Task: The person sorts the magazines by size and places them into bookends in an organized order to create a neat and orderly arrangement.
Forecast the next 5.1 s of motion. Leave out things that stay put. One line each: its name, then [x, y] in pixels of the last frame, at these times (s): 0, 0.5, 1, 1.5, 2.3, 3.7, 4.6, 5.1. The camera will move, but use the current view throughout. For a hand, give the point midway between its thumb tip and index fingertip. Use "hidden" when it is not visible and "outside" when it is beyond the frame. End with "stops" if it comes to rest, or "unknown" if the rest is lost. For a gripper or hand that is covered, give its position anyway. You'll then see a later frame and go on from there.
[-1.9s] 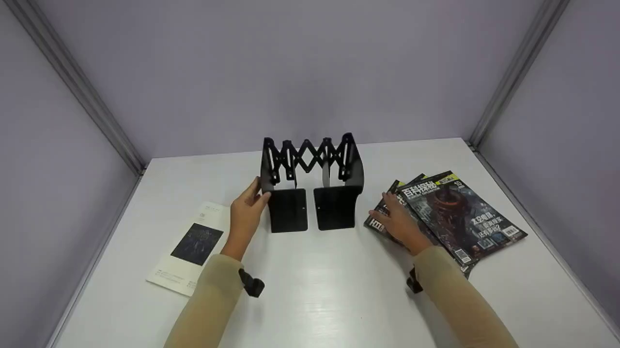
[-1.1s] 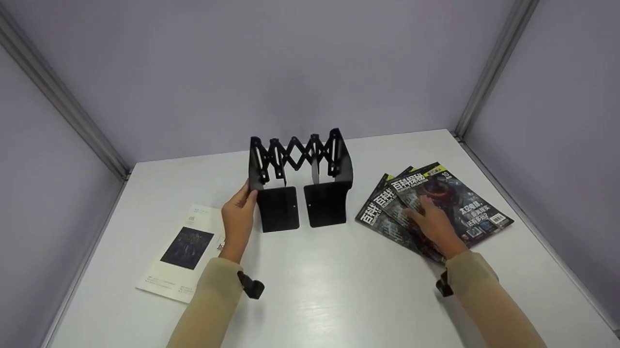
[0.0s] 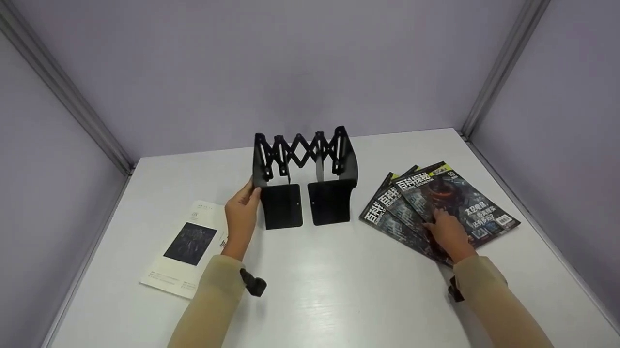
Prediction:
dark-covered magazine with green back: [457, 206] [458, 205] [463, 203] [447, 200] [427, 187] [392, 190] [352, 175] [342, 171]
right hand: [429, 215] [432, 228] [442, 215] [449, 210] [453, 211] [434, 221] [380, 196] [366, 191]

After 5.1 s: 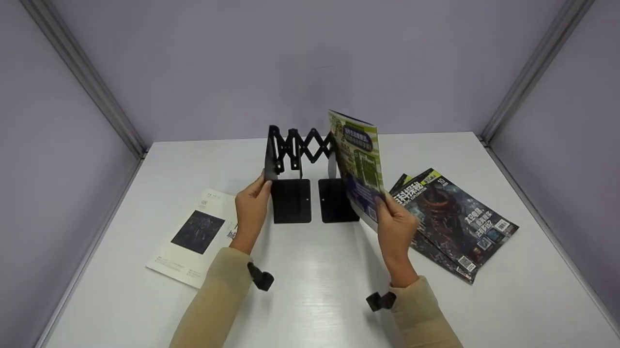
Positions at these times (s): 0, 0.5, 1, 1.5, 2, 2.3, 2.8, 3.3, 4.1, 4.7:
dark-covered magazine with green back: [357, 170] [348, 170] [343, 170] [342, 170] [341, 170] [340, 170] [337, 170] stops
right hand: [380, 193] [363, 195] [352, 201] [347, 203] [348, 204] [348, 204] [345, 205] [343, 207] [372, 211] [411, 212]

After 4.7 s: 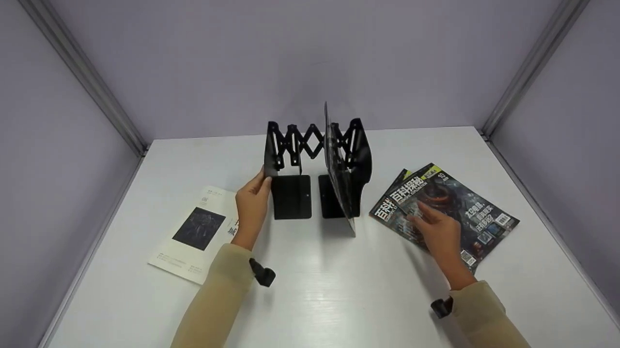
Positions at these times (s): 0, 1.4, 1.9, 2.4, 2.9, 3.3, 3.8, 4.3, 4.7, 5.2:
right hand: [411, 207] [429, 222] [427, 226] [427, 229] [430, 233] [428, 230] [436, 228] [446, 226] [448, 222] [457, 228]

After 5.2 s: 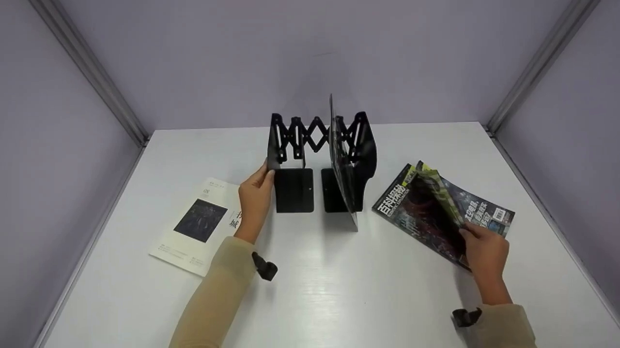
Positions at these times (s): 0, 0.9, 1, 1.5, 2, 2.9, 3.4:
dark-covered magazine with green back: [451, 206] [453, 205] [455, 205] [465, 202] [469, 200] [456, 200] [446, 199]
right hand: [461, 224] [470, 234] [473, 234] [483, 235] [487, 232] [486, 230] [482, 232]

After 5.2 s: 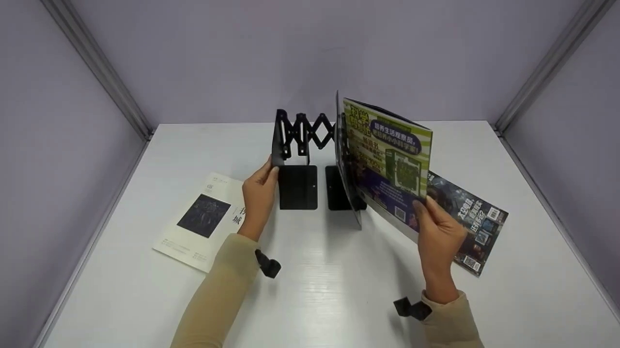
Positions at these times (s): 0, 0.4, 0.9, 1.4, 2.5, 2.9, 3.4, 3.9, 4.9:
dark-covered magazine with green back: [386, 169] [377, 165] [368, 164] [362, 164] [352, 162] [348, 161] [345, 160] stops
right hand: [419, 196] [409, 194] [392, 192] [381, 191] [364, 193] [360, 194] [356, 195] [353, 195] [377, 201]

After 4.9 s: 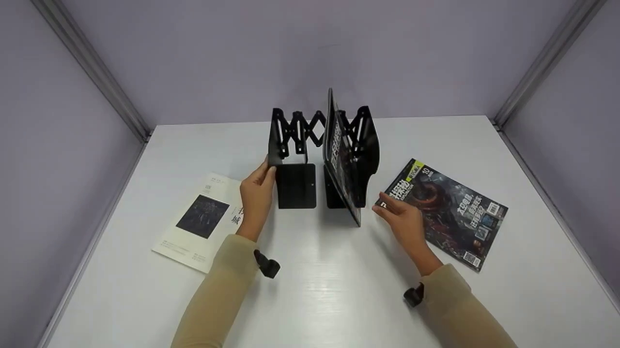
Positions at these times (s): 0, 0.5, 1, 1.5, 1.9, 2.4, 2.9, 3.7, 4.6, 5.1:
dark-covered magazine with green back: [443, 210] [443, 210] [443, 210] [443, 210] [443, 210] [443, 210] [444, 208] [451, 209] [441, 207] [437, 196]
right hand: [376, 198] [405, 204] [421, 213] [433, 221] [432, 225] [430, 228] [428, 228] [438, 230] [448, 228] [447, 227]

